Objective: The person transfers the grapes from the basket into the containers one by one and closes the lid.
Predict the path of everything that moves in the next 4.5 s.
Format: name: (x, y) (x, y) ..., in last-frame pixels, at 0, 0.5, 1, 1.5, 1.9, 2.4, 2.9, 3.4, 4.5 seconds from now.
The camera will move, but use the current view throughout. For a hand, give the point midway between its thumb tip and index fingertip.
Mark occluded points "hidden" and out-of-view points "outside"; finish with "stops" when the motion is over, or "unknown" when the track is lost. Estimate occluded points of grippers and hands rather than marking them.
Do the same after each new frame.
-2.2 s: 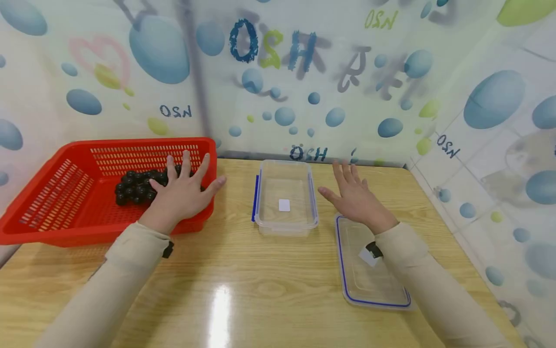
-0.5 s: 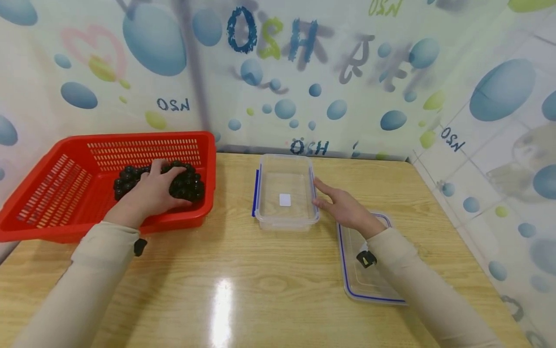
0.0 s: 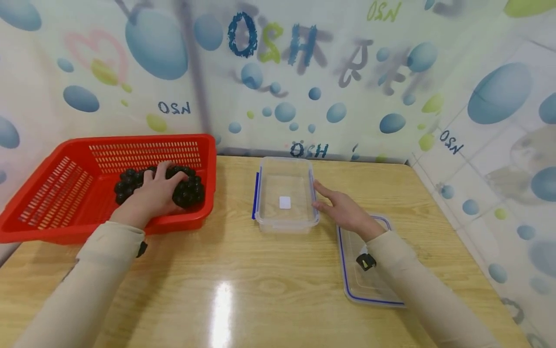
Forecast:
bunch of black grapes: (182, 187) (184, 189) (183, 190) (178, 175) (180, 150) (242, 146) (271, 155) (290, 171) (290, 181)
left hand: (182, 196) (181, 200) (179, 198) (171, 180) (170, 157) (232, 154) (263, 161) (281, 175) (287, 184)

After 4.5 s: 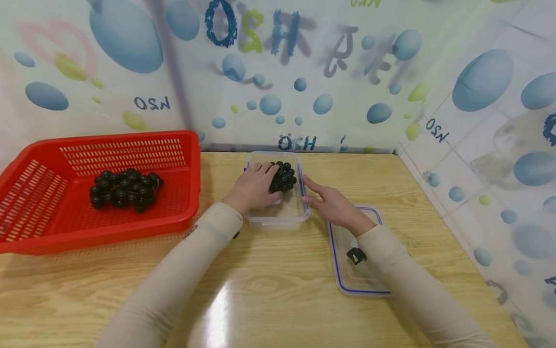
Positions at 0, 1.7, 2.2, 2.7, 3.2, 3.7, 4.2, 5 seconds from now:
bunch of black grapes: (125, 189) (128, 191) (128, 189) (129, 185) (131, 162) (180, 139) (235, 152) (282, 182)
left hand: (275, 179) (141, 186) (136, 186) (135, 183) (138, 160) (184, 142) (233, 156) (278, 184)

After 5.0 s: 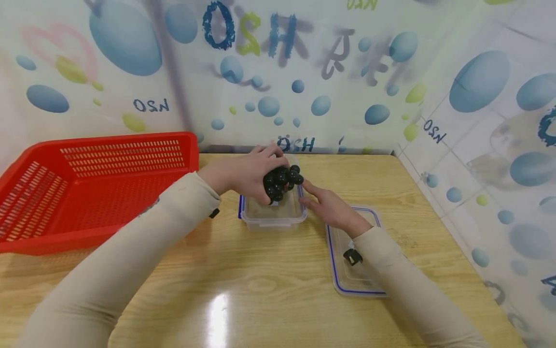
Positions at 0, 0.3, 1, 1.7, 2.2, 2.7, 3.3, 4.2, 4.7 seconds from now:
bunch of black grapes: (278, 183) (285, 195) (277, 202) (276, 204) (276, 204) (275, 203) (268, 202) stops
clear plastic lid with blue seal: (359, 251) (359, 251) (359, 251) (359, 251) (359, 251) (359, 251) (359, 251) (360, 251) (338, 199)
left hand: (275, 185) (284, 199) (275, 205) (285, 204) (286, 205) (288, 208) (299, 198) (322, 249) (298, 192)

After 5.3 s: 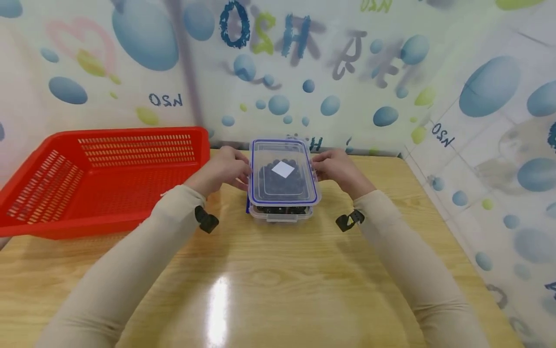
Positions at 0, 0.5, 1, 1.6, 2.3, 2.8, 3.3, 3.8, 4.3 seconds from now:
clear plastic lid with blue seal: (283, 173) (291, 133) (296, 149) (285, 174) (282, 179) stops
left hand: (247, 167) (249, 138) (249, 143) (258, 158) (255, 166) (253, 169) (253, 170) (246, 176) (247, 176)
right hand: (305, 164) (320, 139) (329, 139) (310, 169) (302, 175) stops

